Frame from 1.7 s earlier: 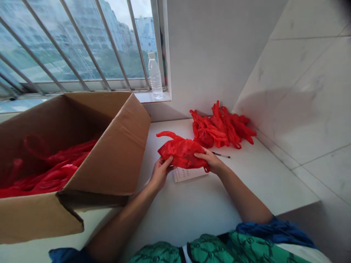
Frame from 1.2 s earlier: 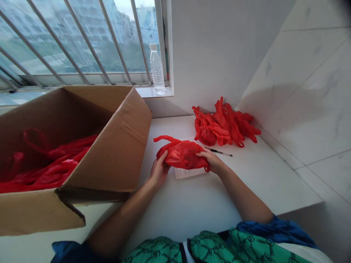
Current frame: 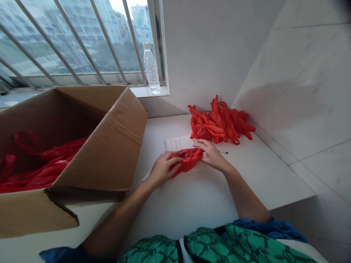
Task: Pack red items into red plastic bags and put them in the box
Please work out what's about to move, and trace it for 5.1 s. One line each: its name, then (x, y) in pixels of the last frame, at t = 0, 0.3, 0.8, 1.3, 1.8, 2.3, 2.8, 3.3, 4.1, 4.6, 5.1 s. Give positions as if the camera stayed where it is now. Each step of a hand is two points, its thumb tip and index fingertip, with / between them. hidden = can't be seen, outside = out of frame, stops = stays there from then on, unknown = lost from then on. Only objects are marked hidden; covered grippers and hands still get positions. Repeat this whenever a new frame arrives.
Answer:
filled red plastic bag: (186, 159) (187, 161) (182, 164) (185, 151) (187, 162) (190, 162) (199, 162) (198, 163) (197, 165) (198, 161) (195, 151)
left hand: (180, 166)/(184, 161) (184, 171)/(187, 166) (185, 157)/(183, 151) (179, 151)/(179, 146) (171, 148)/(176, 150) (173, 151)/(179, 161) (195, 167)/(194, 167) (194, 165)/(194, 170) (192, 164)/(193, 158) (193, 165)/(193, 156) (169, 148)/(167, 144)
right hand: (199, 157)/(192, 147) (203, 154)/(199, 144) (190, 158)/(189, 157) (193, 150)/(189, 146) (192, 150)/(189, 151) (195, 147)/(190, 151) (193, 152)/(193, 157) (192, 153)/(193, 159) (189, 154)/(192, 160) (197, 146)/(196, 154) (200, 144)/(197, 140)

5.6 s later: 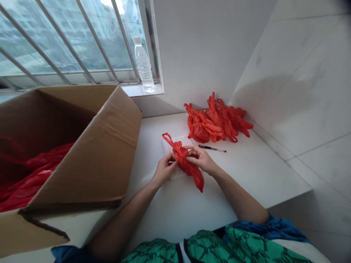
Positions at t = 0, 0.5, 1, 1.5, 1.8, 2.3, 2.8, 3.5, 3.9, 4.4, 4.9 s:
filled red plastic bag: (185, 159) (182, 155) (182, 157) (183, 160) (179, 157) (180, 158) (180, 162) (180, 162) (181, 161) (180, 161) (130, 151)
left hand: (182, 160)/(180, 161) (173, 154)/(170, 150) (172, 158)/(172, 150) (179, 156)/(178, 142) (167, 145)/(168, 141) (168, 150)/(170, 143) (179, 156)/(181, 144) (180, 156)/(181, 145) (174, 145)/(174, 145) (179, 153)/(177, 144) unknown
right hand: (187, 158)/(184, 148) (193, 150)/(191, 154) (196, 163)/(194, 159) (183, 152)/(181, 150) (185, 146)/(185, 145) (192, 148)/(188, 143) (178, 155)/(180, 144) (178, 155)/(179, 144) (197, 144)/(193, 144) (195, 148)/(195, 153) (190, 159)/(188, 160)

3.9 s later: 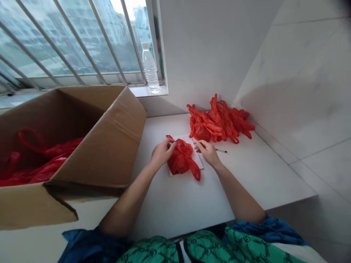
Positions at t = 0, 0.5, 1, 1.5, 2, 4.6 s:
filled red plastic bag: (180, 158) (180, 158) (133, 145) (47, 122) (78, 157) hidden
left hand: (175, 143)/(174, 143) (179, 151)/(178, 142) unknown
right hand: (197, 142)/(193, 143) (195, 146)/(194, 151) (189, 157)/(188, 158) (188, 160)/(188, 157) (190, 160)/(191, 158) (189, 128)/(187, 130)

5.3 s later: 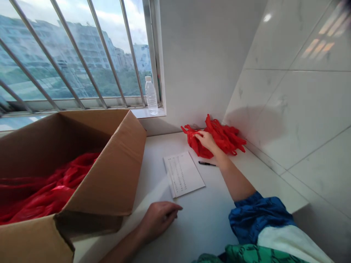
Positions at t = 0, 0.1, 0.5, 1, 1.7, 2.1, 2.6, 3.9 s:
filled red plastic bag: (200, 144) (194, 144) (182, 159) (180, 165) (179, 168) stops
left hand: (176, 212)/(182, 212) (176, 197)/(180, 195) (175, 165)/(174, 163) (171, 168)/(170, 163) (172, 169)/(170, 166) (172, 170)/(170, 167) (167, 167)/(171, 168) (168, 168)/(169, 166)
right hand: (196, 135)/(194, 136) (198, 133)/(193, 134) (198, 145)/(189, 145) (187, 171)/(188, 155) (188, 172)/(187, 159) stops

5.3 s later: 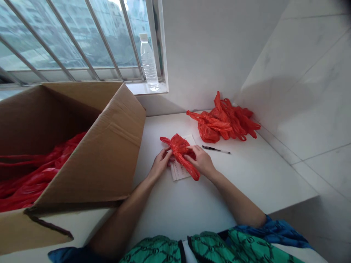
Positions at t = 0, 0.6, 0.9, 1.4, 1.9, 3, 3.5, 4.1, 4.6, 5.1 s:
filled red plastic bag: (181, 151) (181, 161) (178, 160) (179, 164) (179, 162) (182, 159) (180, 161) (182, 161) (182, 161) (185, 157)
left hand: (173, 151)/(173, 148) (171, 152)/(168, 142) (184, 162)/(183, 149) (177, 163)/(176, 147) (173, 164)/(178, 160) (182, 153)/(180, 149) (177, 156)/(178, 149) (178, 155)/(179, 153) (178, 155)/(178, 154) (180, 157)/(181, 154)
right hand: (186, 155)/(185, 149) (197, 151)/(192, 149) (183, 160)/(181, 148) (182, 167)/(181, 150) (184, 173)/(186, 164) (192, 153)/(184, 152) (192, 150)/(186, 152) (188, 157)/(185, 151) (189, 157)/(186, 151) (194, 152)/(191, 148)

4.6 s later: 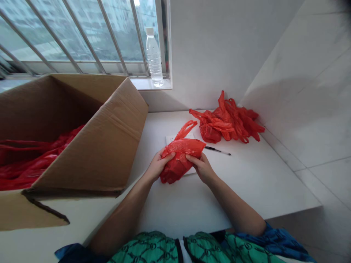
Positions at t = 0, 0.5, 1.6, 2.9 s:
right hand: (187, 155)/(185, 148) (192, 150)/(190, 146) stops

